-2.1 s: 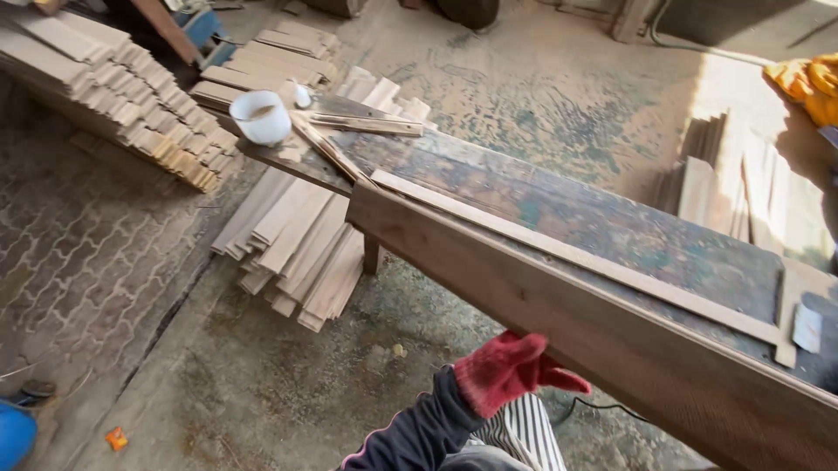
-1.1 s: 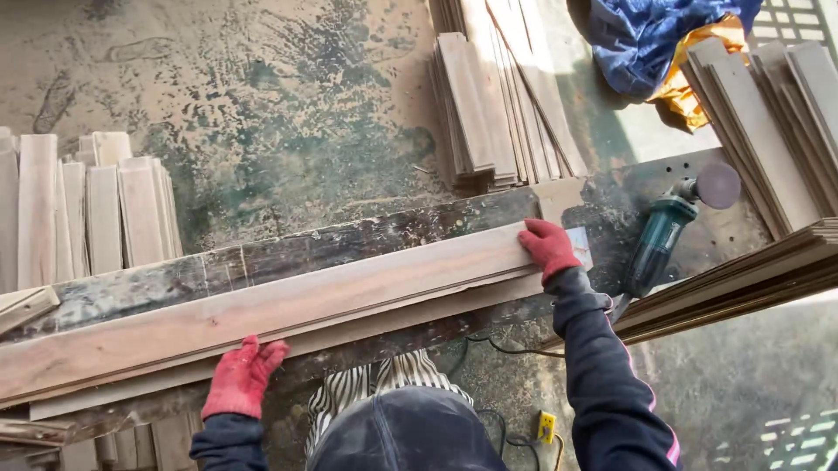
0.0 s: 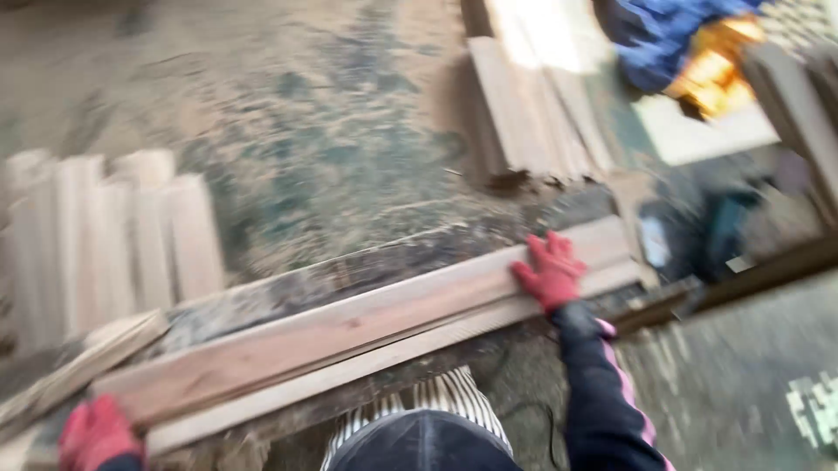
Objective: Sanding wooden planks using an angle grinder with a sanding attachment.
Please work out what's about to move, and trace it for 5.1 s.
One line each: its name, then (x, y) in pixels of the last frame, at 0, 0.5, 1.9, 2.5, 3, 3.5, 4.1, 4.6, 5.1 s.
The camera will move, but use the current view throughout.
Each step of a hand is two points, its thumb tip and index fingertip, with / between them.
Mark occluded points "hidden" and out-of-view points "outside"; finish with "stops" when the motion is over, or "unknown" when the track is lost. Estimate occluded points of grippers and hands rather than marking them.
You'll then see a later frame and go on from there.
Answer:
wide pinkish wooden plank: (367, 321) (394, 301) (393, 310) stops
teal angle grinder with sanding disc: (728, 225) (728, 225) (530, 407) outside outside (370, 438) outside (295, 398) (274, 395)
right hand: (519, 267)/(533, 237) (578, 244)/(605, 223) outside/(521, 425) outside outside outside/(370, 448) outside outside/(329, 420) outside/(303, 416)

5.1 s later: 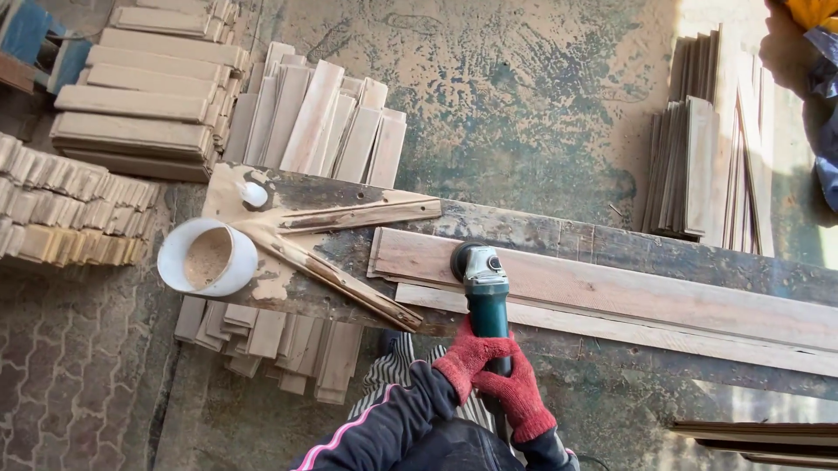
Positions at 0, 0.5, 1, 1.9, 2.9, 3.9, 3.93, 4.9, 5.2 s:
teal angle grinder with sanding disc: (487, 306) (549, 318) (473, 284) (440, 282) (583, 305) (420, 297) (425, 296) (462, 301) (504, 309)
left hand: (510, 348)/(501, 322) (571, 361)/(557, 339) (500, 319)/(485, 299) (473, 310)/(459, 294) (601, 347)/(589, 328) (456, 318)/(439, 305) (461, 319)/(443, 305) (488, 322)/(484, 317) (523, 335)/(514, 322)
right hand: (480, 379)/(495, 337) (532, 388)/(544, 363) (481, 357)/(484, 320) (455, 350)/(458, 317) (563, 366)/(565, 349) (425, 363)/(437, 341) (428, 364)/(441, 341) (470, 368)/(474, 343) (498, 375)/(503, 357)

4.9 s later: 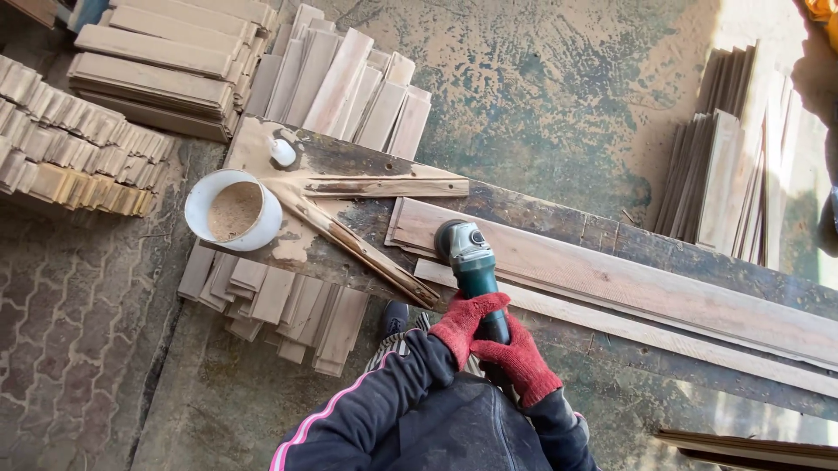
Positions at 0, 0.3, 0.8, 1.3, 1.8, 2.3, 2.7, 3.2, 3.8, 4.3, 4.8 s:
teal angle grinder with sanding disc: (477, 280) (517, 291) (446, 268) (506, 270) (601, 293) (506, 269) (428, 249) (466, 260) (569, 295) (502, 283) (428, 283)
left hand: (503, 301)/(498, 297) (537, 317)/(527, 305) (472, 285)/(463, 278) (529, 291)/(520, 284) (619, 320)/(607, 312) (527, 293)/(520, 283) (450, 266)/(448, 265) (489, 280)/(482, 272) (585, 322)/(575, 313) (522, 310)/(514, 296) (452, 304)/(450, 299)
right hand: (480, 347)/(484, 323) (506, 356)/(512, 339) (449, 334)/(459, 313) (500, 332)/(506, 315) (569, 346)/(570, 338) (495, 333)/(500, 322) (434, 312)/(441, 302) (467, 324)/(474, 311) (545, 352)/(544, 345) (492, 348)/(500, 337) (439, 350)/(446, 328)

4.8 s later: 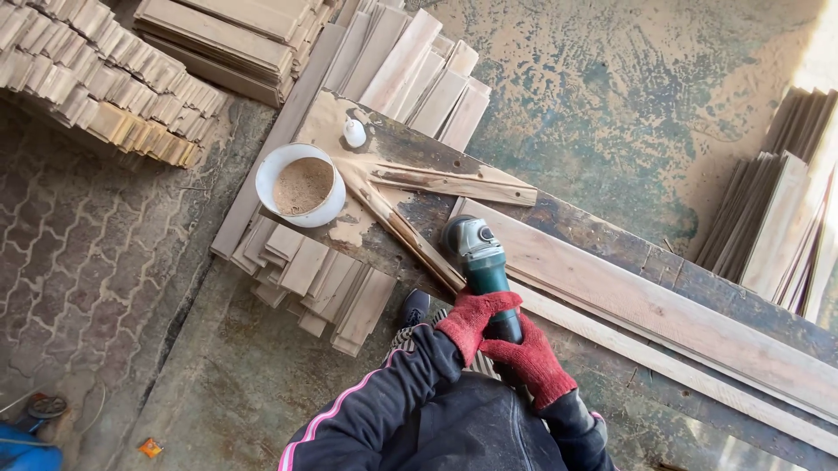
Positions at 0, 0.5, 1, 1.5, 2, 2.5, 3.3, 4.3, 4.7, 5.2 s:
teal angle grinder with sanding disc: (486, 276) (518, 276) (504, 260) (498, 262) (487, 254) (600, 305) (532, 270) (587, 308) (520, 288) (549, 296)
left hand: (513, 302)/(507, 297) (542, 305)/(531, 292) (528, 284)/(520, 277) (524, 286)/(514, 277) (516, 279)/(505, 272) (614, 335)/(604, 323) (555, 298)/(546, 288) (608, 340)/(597, 325) (541, 319)/(534, 302) (570, 330)/(562, 313)
right hand: (489, 346)/(494, 324) (508, 342)/(516, 326) (501, 326)/(508, 311) (496, 329)/(505, 312) (488, 324)/(498, 312) (562, 359)/(561, 353) (517, 331)/(523, 320) (562, 366)/(563, 359) (502, 350)/(509, 340) (525, 358)/(532, 345)

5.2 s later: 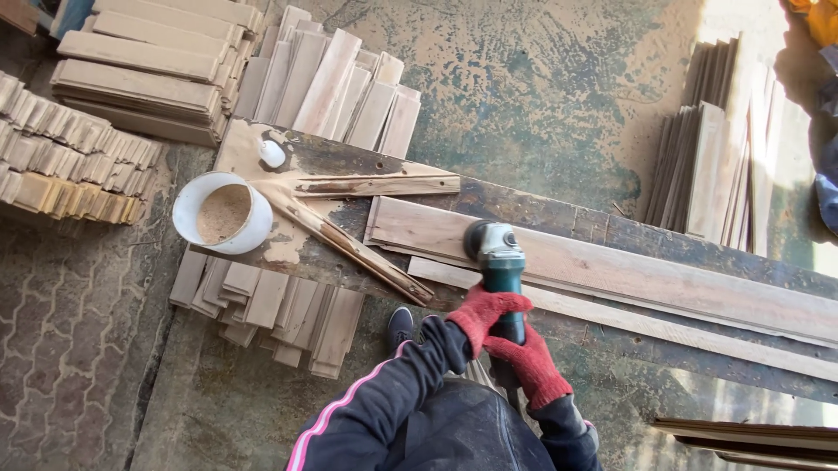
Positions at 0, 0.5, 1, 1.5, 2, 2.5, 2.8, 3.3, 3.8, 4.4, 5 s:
teal angle grinder with sanding disc: (501, 277) (548, 289) (539, 289) (448, 265) (438, 264) (436, 267) (461, 262) (460, 261) (464, 262) (465, 254) (502, 262)
left hand: (523, 305)/(516, 291) (570, 319)/(559, 301) (559, 318)/(548, 300) (473, 284)/(462, 275) (464, 284)/(456, 277) (464, 288)/(461, 284) (484, 284)/(474, 274) (483, 282)/(473, 273) (489, 283)/(484, 279) (490, 274)/(482, 267) (524, 285)/(516, 274)
right hand: (489, 342)/(497, 328) (527, 350)/(530, 344) (519, 352)/(522, 344) (449, 333)/(457, 318) (444, 328)/(450, 314) (448, 334)/(453, 316) (463, 328)/(469, 317) (460, 327)/(466, 315) (464, 327)/(470, 314) (464, 317)/(470, 307) (493, 322)/(498, 317)

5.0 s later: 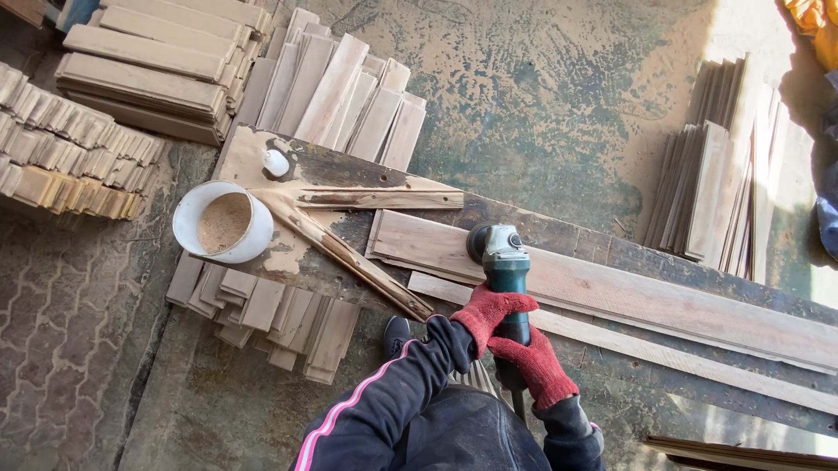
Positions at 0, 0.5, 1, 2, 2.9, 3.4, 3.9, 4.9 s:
teal angle grinder with sanding disc: (507, 280) (424, 271) (509, 290) (422, 281) (518, 285) (470, 270) (428, 264) (630, 315)
left hand: (528, 305)/(520, 293) (452, 282)/(436, 277) (530, 318)/(520, 306) (445, 301)/(441, 295) (537, 312)/(529, 297) (492, 292)/(484, 281) (455, 275)/(437, 270) (652, 343)/(636, 330)
right hand: (496, 341)/(500, 335) (416, 349)/(434, 330) (495, 354)/(501, 349) (430, 349)/(434, 331) (500, 347)/(504, 343) (466, 333)/(472, 327) (420, 338)/(437, 319) (600, 367)/(590, 361)

